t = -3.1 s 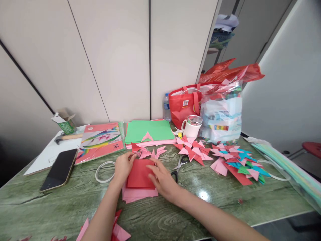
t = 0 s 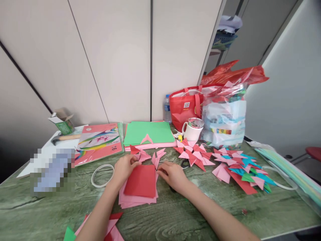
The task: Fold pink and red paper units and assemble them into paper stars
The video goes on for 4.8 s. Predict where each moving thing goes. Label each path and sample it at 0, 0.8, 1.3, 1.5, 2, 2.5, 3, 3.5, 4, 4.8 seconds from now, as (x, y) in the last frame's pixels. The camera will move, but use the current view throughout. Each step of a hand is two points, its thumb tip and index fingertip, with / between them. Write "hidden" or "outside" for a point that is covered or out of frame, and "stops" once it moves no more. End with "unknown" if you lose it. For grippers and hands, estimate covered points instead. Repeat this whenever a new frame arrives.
red square paper sheet: (141, 180) (140, 181) (142, 174) (144, 174) (150, 164) (149, 166) (152, 160) (156, 158) (155, 164) (155, 169)
left hand: (139, 163)/(137, 164) (140, 163)/(139, 159) (139, 158)/(134, 157) (140, 156)/(136, 155) (146, 161)/(145, 163) (149, 164)/(148, 164) (152, 162)/(151, 164) (143, 144)/(147, 149) (154, 168)/(150, 153) (153, 171)/(152, 160)
right hand: (158, 172)/(159, 172) (152, 188)/(151, 174) (156, 170)/(156, 160) (155, 170)/(157, 169) (160, 165)/(161, 164) (161, 162)/(162, 156) (159, 166)/(161, 170) (165, 158)/(166, 159) (163, 162)/(163, 157) (158, 168)/(159, 163)

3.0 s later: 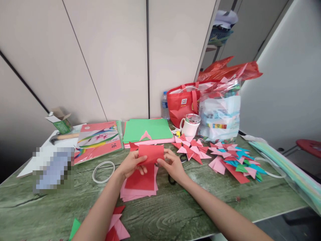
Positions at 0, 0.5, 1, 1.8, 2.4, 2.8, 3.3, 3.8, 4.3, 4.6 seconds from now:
red square paper sheet: (151, 155) (154, 153) (154, 159) (154, 163) stops
left hand: (151, 157)/(150, 159) (142, 140)/(146, 145) (153, 162)/(149, 149) (153, 165)/(151, 155) (152, 163)/(151, 155) (151, 163)/(150, 155) (152, 163)/(150, 156) (153, 164)/(152, 158) (153, 164)/(152, 158) (155, 166)/(152, 157)
right hand: (158, 161)/(159, 164) (163, 153)/(164, 154) (162, 157)/(161, 152) (157, 162)/(158, 157) (157, 162)/(158, 158) (157, 162)/(159, 158) (158, 161)/(161, 158) (157, 162)/(156, 159) (157, 161)/(156, 161) (158, 161)/(157, 161)

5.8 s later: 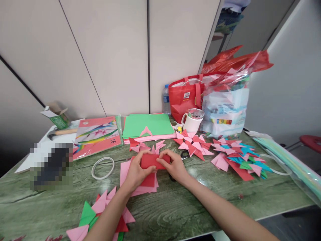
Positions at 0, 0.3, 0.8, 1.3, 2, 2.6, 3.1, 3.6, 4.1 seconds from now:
red square paper sheet: (154, 161) (154, 160) (154, 158) (152, 157) (150, 155) (146, 153) (149, 154) (150, 155) (154, 155)
left hand: (155, 166)/(152, 155) (154, 164)/(151, 154) (153, 162)/(149, 152) (151, 161)/(147, 151) (150, 159)/(144, 150) (148, 156)/(141, 148) (150, 159)/(144, 149) (150, 159)/(145, 149) (154, 162)/(152, 155)
right hand: (157, 160)/(159, 159) (155, 166)/(157, 156) (155, 165)/(159, 146) (158, 165)/(158, 149) (159, 161)/(160, 148) (161, 158)/(160, 145) (159, 160)/(160, 148) (160, 158)/(160, 153) (160, 158)/(157, 152)

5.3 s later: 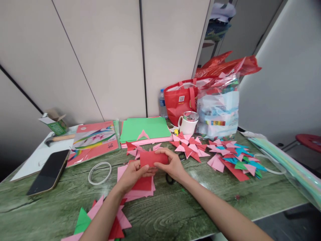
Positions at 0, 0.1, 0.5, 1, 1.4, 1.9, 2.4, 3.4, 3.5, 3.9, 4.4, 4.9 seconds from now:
red square paper sheet: (153, 159) (153, 159) (153, 159) (152, 158) (149, 154) (146, 156) (145, 159) (145, 166) (147, 167) (152, 162) stops
left hand: (151, 166)/(155, 162) (152, 168)/(155, 162) (153, 169)/(154, 164) (152, 166)/(151, 162) (147, 161)/(147, 157) (142, 156)/(137, 148) (146, 160)/(137, 146) (144, 160)/(143, 158) (145, 162)/(145, 159) (139, 159)/(152, 156) (150, 165)/(150, 154) (148, 163)/(149, 156)
right hand: (155, 163)/(155, 154) (154, 164)/(155, 155) (153, 165)/(153, 157) (159, 165)/(153, 156) (163, 156)/(160, 148) (155, 162)/(153, 160) (152, 169)/(150, 156) (151, 180)/(145, 165) (151, 176)/(146, 168) (154, 162)/(154, 161) (154, 163)/(156, 151) (154, 162)/(156, 157)

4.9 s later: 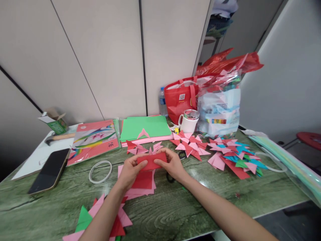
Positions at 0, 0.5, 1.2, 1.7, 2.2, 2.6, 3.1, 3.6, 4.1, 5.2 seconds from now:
left hand: (148, 162)/(149, 154) (149, 162)/(149, 154) (148, 162)/(149, 155) (148, 161)/(148, 155) (150, 164)/(152, 157) (151, 164)/(151, 156) (153, 165)/(155, 162) (154, 166)/(155, 164) (154, 168)/(157, 157) (149, 165)/(150, 157)
right hand: (154, 161)/(157, 155) (154, 161)/(153, 155) (155, 161)/(155, 156) (154, 161)/(157, 157) (154, 162)/(154, 160) (155, 161)/(153, 161) (157, 158)/(156, 159) stops

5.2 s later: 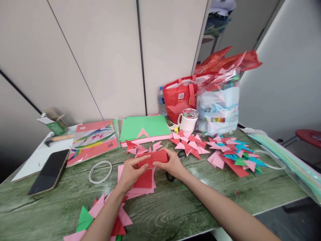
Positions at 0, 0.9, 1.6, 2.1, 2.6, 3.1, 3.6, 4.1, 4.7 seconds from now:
red square paper sheet: (152, 159) (149, 159) (151, 159) (150, 158) (147, 156) (148, 157) (148, 154) (150, 150) (150, 150)
left hand: (149, 164)/(150, 156) (149, 162)/(147, 154) (150, 165)/(149, 153) (149, 164)/(148, 156) (147, 161)/(145, 153) (148, 162)/(145, 152) (145, 160)/(145, 149) (143, 156)/(136, 143) (144, 156)/(137, 148)
right hand: (153, 164)/(157, 158) (153, 164)/(157, 158) (151, 166)/(156, 157) (153, 165)/(153, 156) (155, 162)/(153, 156) (153, 163)/(154, 155) (156, 159)/(157, 153) (159, 157)/(158, 150) (162, 156)/(159, 149)

